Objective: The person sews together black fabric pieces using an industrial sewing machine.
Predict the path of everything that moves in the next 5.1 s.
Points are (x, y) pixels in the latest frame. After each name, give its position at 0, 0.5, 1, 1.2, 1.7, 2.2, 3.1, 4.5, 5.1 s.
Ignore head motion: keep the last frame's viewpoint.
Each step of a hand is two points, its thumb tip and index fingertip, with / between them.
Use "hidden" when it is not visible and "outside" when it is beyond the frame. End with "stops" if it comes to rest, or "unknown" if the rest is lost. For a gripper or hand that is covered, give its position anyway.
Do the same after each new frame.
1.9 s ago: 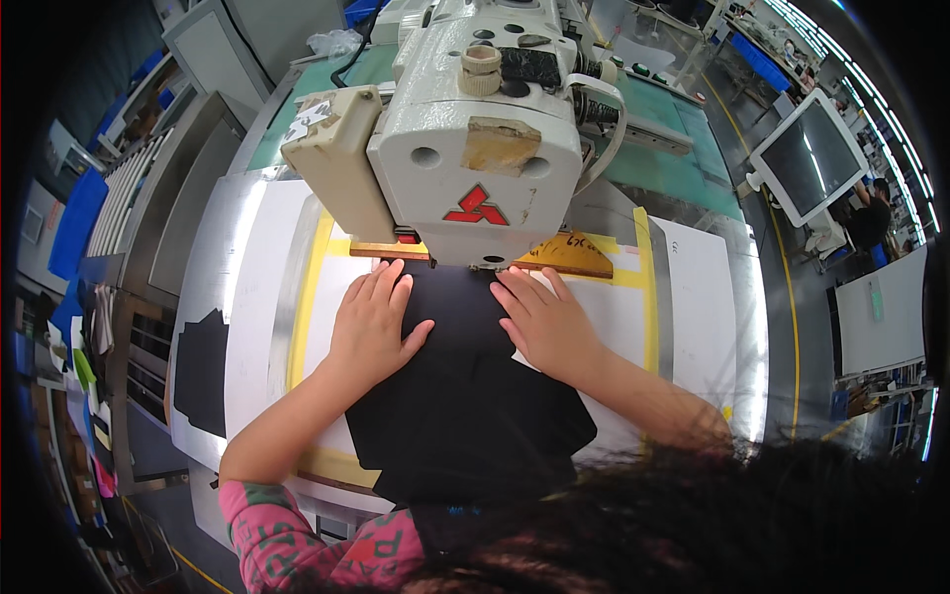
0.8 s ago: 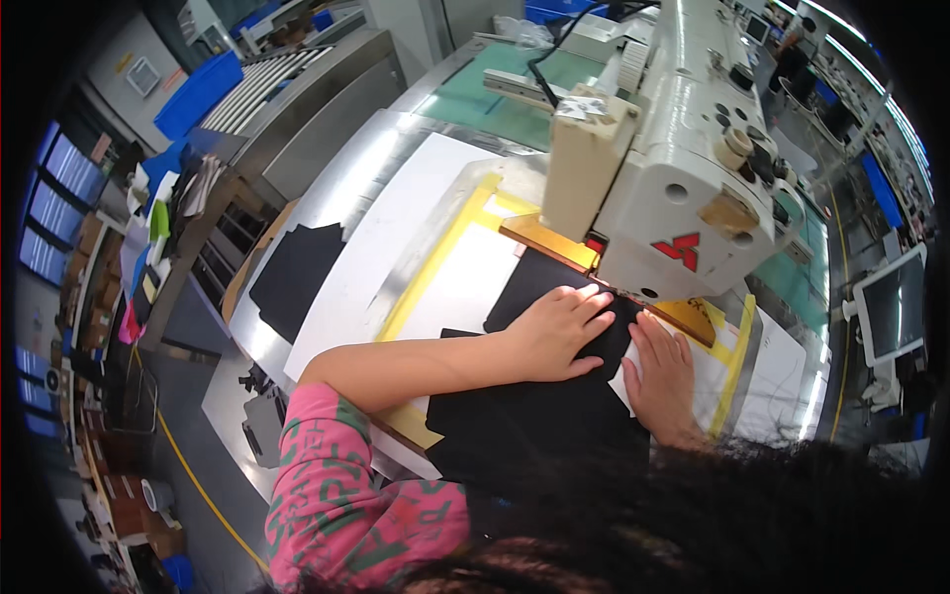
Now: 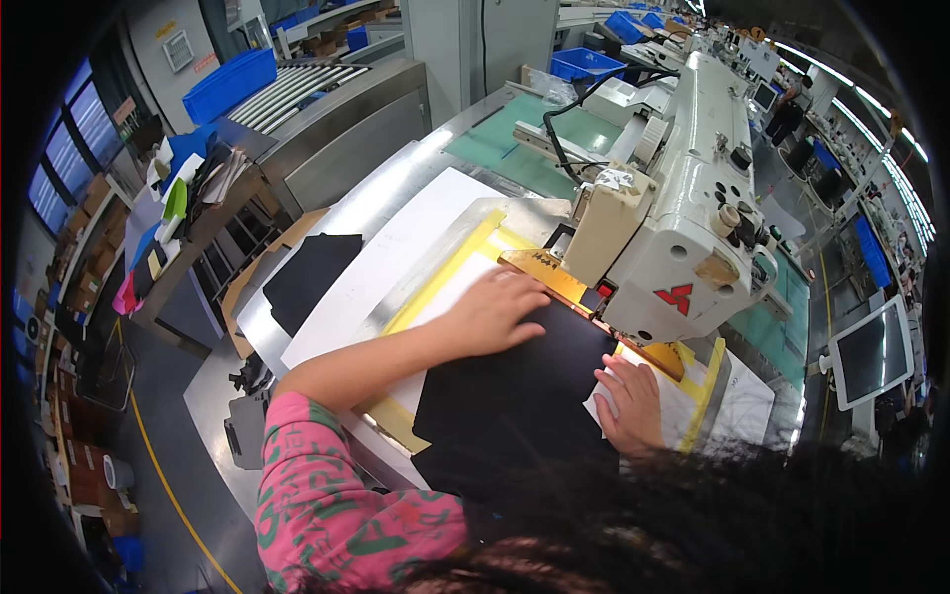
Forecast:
black fabric piece: (557, 339) (545, 324) (564, 333) (558, 310) outside outside hidden hidden hidden
black fabric piece: (310, 279) (320, 270) (335, 251) (351, 249) (455, 335) (453, 340) (469, 287) (573, 315) (573, 315)
left hand: (530, 328)/(535, 296) (317, 237)/(317, 224) (323, 210)/(320, 207) (351, 218)/(349, 214) (473, 287)/(474, 281) (469, 285)/(472, 282) (464, 246)/(464, 235) (524, 355)/(548, 317) (524, 356)/(548, 319)
right hand: (597, 395)/(600, 368) (515, 370)/(518, 324) (544, 346)/(546, 338) (570, 339)/(583, 323) outside outside (521, 326)/(510, 309) (555, 366)/(589, 337) (562, 369)/(594, 340)

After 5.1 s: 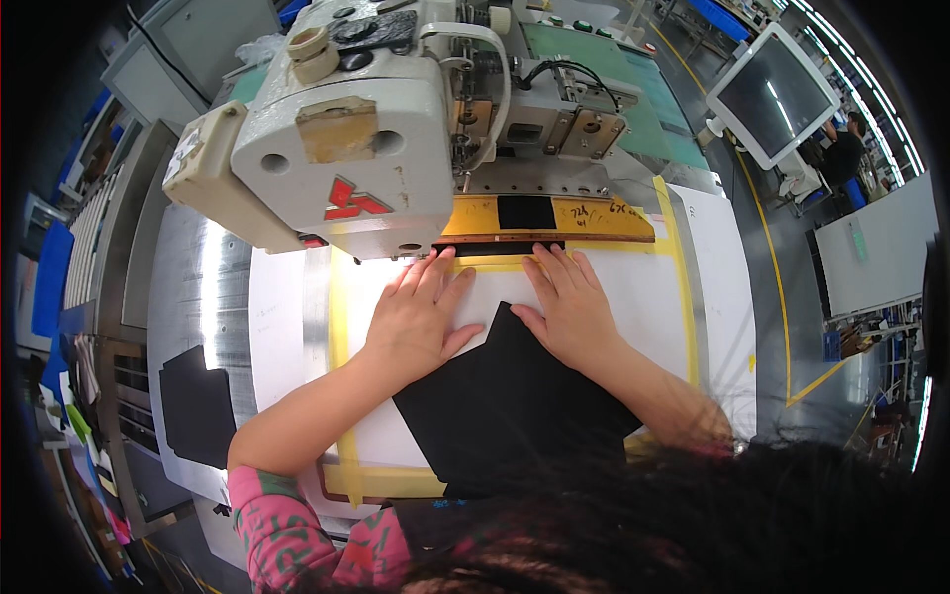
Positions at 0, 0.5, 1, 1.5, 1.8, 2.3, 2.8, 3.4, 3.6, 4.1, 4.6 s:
black fabric piece: (517, 383) (517, 383) (528, 390) (520, 296) (516, 296) (517, 297) (494, 308) (498, 305) (499, 306) (488, 309) (469, 307)
left hand: (471, 327)/(468, 272) (465, 324)/(462, 271) (483, 347)/(482, 324) (482, 336)/(472, 299) (474, 330)/(460, 275) (474, 328)/(466, 272) (474, 329)/(455, 267) (482, 339)/(455, 270) (479, 340)/(456, 270) (468, 340)/(444, 270) (447, 339)/(425, 271)
right hand: (517, 310)/(531, 259) (514, 310)/(526, 262) (523, 337)/(508, 323) (559, 248)/(552, 238) (547, 251)/(538, 236) (549, 259)/(549, 226) (497, 301)/(485, 262) (501, 301)/(492, 261) (502, 302)/(494, 262) (494, 303)/(483, 262) (476, 304)/(463, 264)

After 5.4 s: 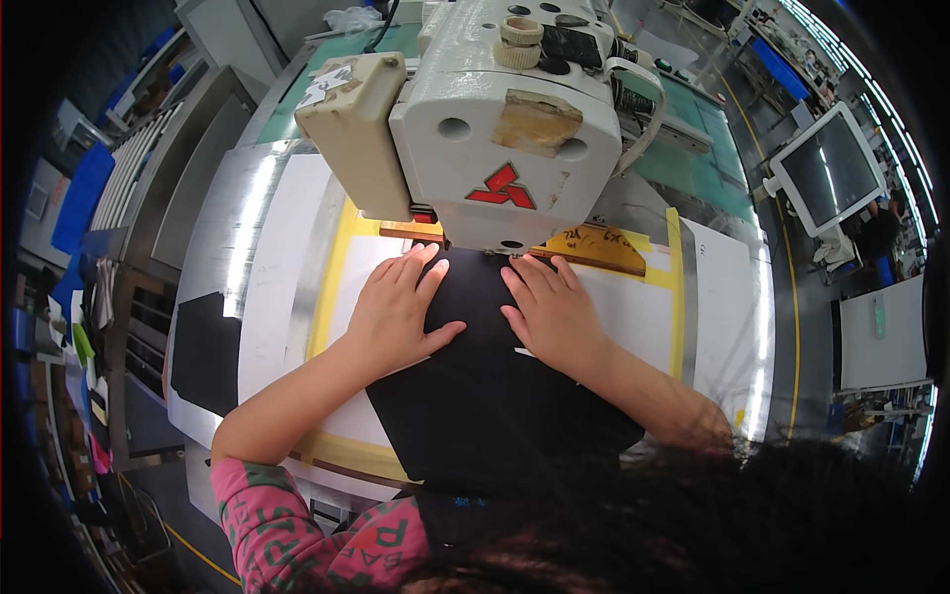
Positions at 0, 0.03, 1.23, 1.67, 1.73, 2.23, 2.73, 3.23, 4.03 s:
black fabric piece: (472, 304) (473, 305) (432, 293) (428, 286) (426, 286) (423, 281) (416, 292) (498, 291) (704, 305)
black fabric piece: hidden hidden hidden hidden hidden hidden (197, 350) (176, 327) (225, 311)
stack of black fabric pieces: (205, 353) (205, 353) (205, 353) (205, 353) (205, 353) (205, 353) (205, 353) (177, 334) (223, 323)
left hand: (453, 323)/(444, 261) (452, 322)/(443, 261) (493, 340)/(497, 280) (507, 345)/(503, 280) (508, 345)/(504, 282) (489, 337)/(487, 281) (162, 303)/(164, 324) (151, 328)/(142, 313) (203, 302)/(191, 268)
right hand: (505, 310)/(509, 270) (508, 311)/(512, 270) (517, 319)/(517, 280) (532, 318)/(528, 278) (532, 318)/(527, 278) (527, 311)/(519, 276) (508, 323)/(496, 292) (485, 340)/(462, 301) (764, 330)/(777, 305)

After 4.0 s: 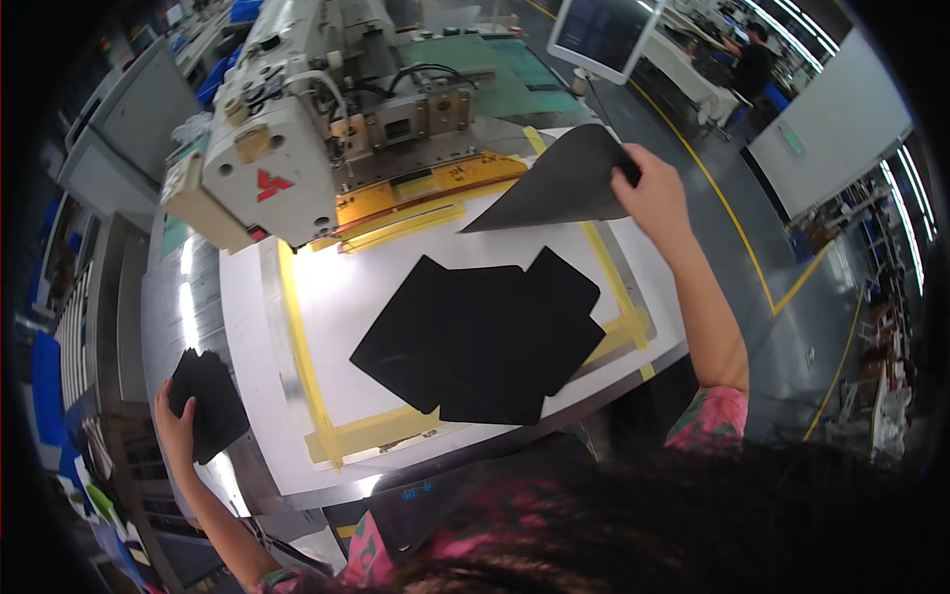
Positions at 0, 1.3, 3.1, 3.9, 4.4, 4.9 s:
black fabric piece: (208, 401) (213, 385) (218, 389) (336, 268) (403, 230) (399, 231)
loose pile of black fabric pieces: (478, 339) (477, 329) (433, 388) (427, 397) stops
left hand: (187, 401)/(166, 376) (193, 383)/(182, 382) (191, 387)/(180, 381) (303, 285)/(293, 275) (400, 293)/(387, 247) (399, 300)/(379, 249)
right hand: (623, 170)/(624, 146) (516, 300)/(516, 270) (398, 325)/(374, 297) (404, 256)/(387, 249) (438, 256)/(429, 224) (431, 267)/(428, 222)

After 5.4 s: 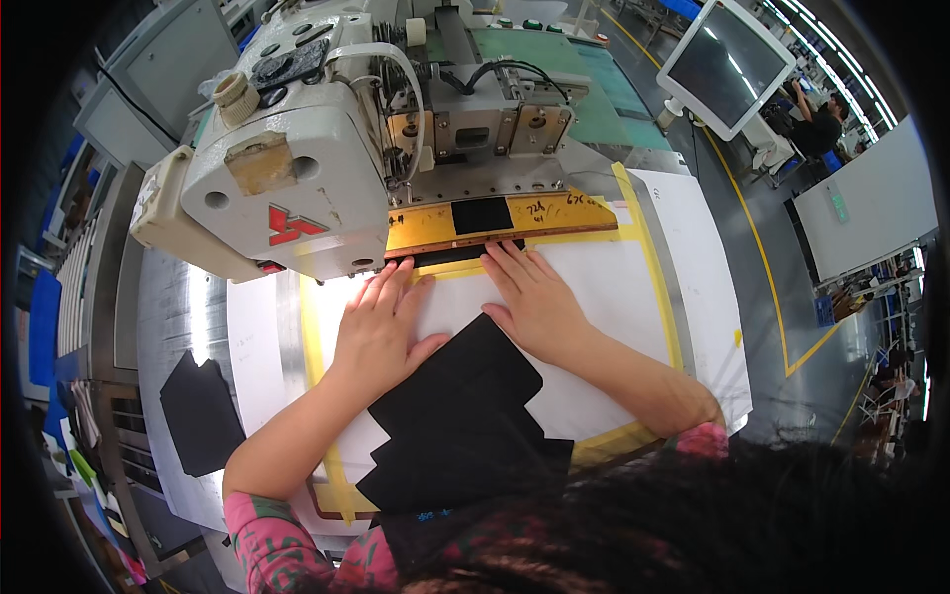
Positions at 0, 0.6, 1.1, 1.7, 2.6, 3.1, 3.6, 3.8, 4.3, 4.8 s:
black fabric piece: (460, 377) (460, 377) (460, 377) (466, 380) (469, 308) (470, 308) (457, 313) stops
left hand: (438, 336)/(425, 278) (438, 335)/(424, 278) (445, 334)/(428, 280) (450, 360)/(439, 335) (447, 340)/(425, 286) (444, 339)/(422, 282) (448, 338)/(424, 280) (452, 341)/(425, 278) stops
right hand: (486, 309)/(489, 256) (490, 307)/(491, 258) (493, 309)/(498, 264) (483, 338)/(495, 322) (471, 255)/(476, 244) (473, 252)/(482, 242) (466, 303)/(457, 273) (476, 305)/(464, 268) stops

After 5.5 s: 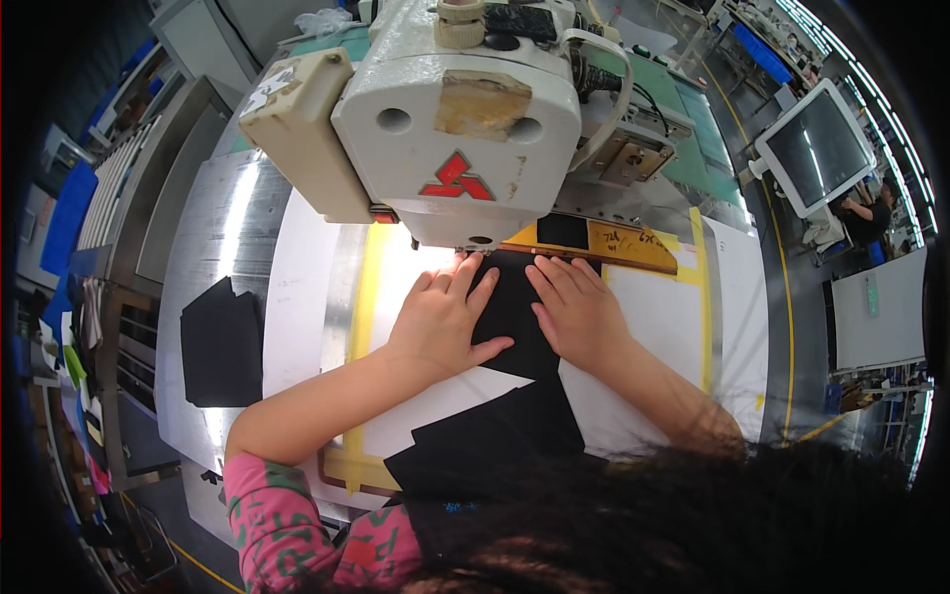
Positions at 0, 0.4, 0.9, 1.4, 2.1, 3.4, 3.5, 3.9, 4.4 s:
black fabric piece: (517, 312) (514, 314) (516, 313) (529, 310) (496, 304) (497, 304) (494, 303) (509, 304) (520, 307)
left hand: (501, 341)/(492, 269) (499, 336)/(489, 270) (498, 327)/(489, 267) (503, 324)/(491, 270) (565, 351)/(571, 293) (563, 342)/(567, 285) (562, 341)/(566, 288) (534, 396)/(525, 385) (503, 400)/(494, 393)
right hand: (536, 308)/(534, 268) (533, 311)/(532, 270) (545, 313)/(546, 274) (569, 325)/(570, 285) (578, 328)/(579, 288) (579, 319)/(578, 285) (577, 320)/(576, 286) (565, 359)/(549, 323) (538, 359)/(522, 319)

